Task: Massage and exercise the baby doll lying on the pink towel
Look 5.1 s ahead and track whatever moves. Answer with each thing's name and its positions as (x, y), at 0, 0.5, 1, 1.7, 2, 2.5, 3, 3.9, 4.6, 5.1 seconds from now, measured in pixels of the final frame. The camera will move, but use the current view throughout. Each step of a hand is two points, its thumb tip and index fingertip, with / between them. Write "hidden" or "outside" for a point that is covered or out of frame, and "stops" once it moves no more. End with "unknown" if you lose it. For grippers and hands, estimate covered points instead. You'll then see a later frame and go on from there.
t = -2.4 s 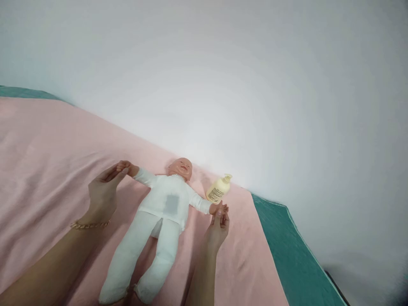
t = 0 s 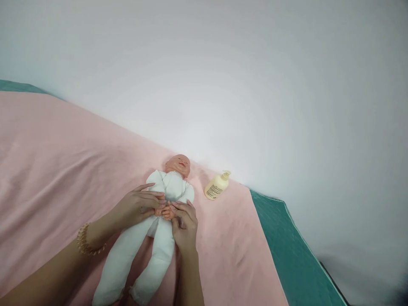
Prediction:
left hand: (159, 207)/(163, 210) (136, 176)/(138, 168) (112, 172)/(125, 180) (160, 204)/(166, 203) (159, 205)/(166, 206) unknown
right hand: (175, 213)/(170, 208) (210, 206)/(217, 200) (219, 210)/(221, 208) (176, 211)/(176, 203) (175, 213)/(172, 205) (221, 213)/(221, 210) (215, 207)/(221, 203) (174, 213)/(170, 204) (221, 211)/(219, 207) (213, 182)/(212, 177)

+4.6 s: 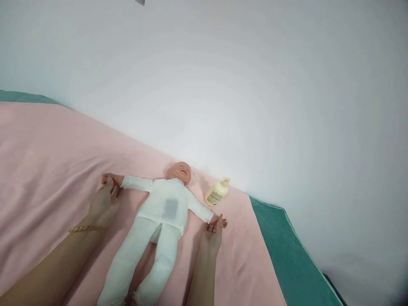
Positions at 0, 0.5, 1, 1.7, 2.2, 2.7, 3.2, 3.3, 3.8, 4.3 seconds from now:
right hand: (221, 217)/(219, 213) (213, 188)/(212, 183) unknown

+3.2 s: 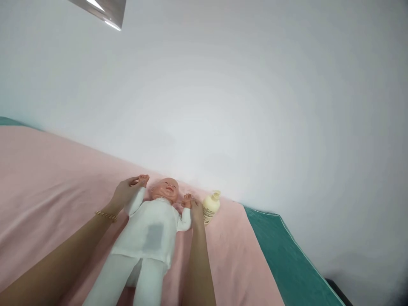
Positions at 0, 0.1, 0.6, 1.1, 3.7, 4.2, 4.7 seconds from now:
baby doll in white outfit: (149, 235) (149, 235) (149, 237) (142, 242) (146, 238) stops
left hand: (148, 181)/(146, 181) (149, 182)/(148, 185) (146, 178)/(141, 179) (119, 205)/(108, 196) (140, 178)/(139, 175) (88, 239)/(86, 230) (92, 251)/(94, 237)
right hand: (192, 195)/(184, 199) (190, 194)/(184, 198) (188, 194)/(185, 195) (187, 232)/(194, 221) (191, 196)/(194, 194) (182, 269)/(183, 252) (178, 264)/(177, 249)

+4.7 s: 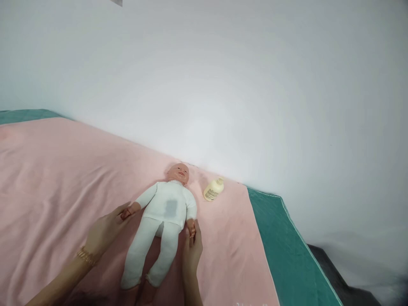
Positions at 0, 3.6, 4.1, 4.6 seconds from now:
left hand: (132, 215)/(132, 206) (122, 191)/(121, 189) (118, 186)/(121, 187) (124, 191)/(123, 188)
right hand: (189, 228)/(188, 218) (178, 170)/(180, 169) (206, 204)/(204, 201) (211, 216)/(215, 213)

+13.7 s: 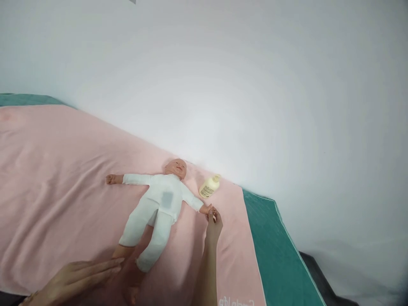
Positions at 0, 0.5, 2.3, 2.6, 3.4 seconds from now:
right hand: (212, 207)/(212, 206) (170, 207)/(168, 199) (196, 205)/(199, 198) (168, 210)/(164, 197) unknown

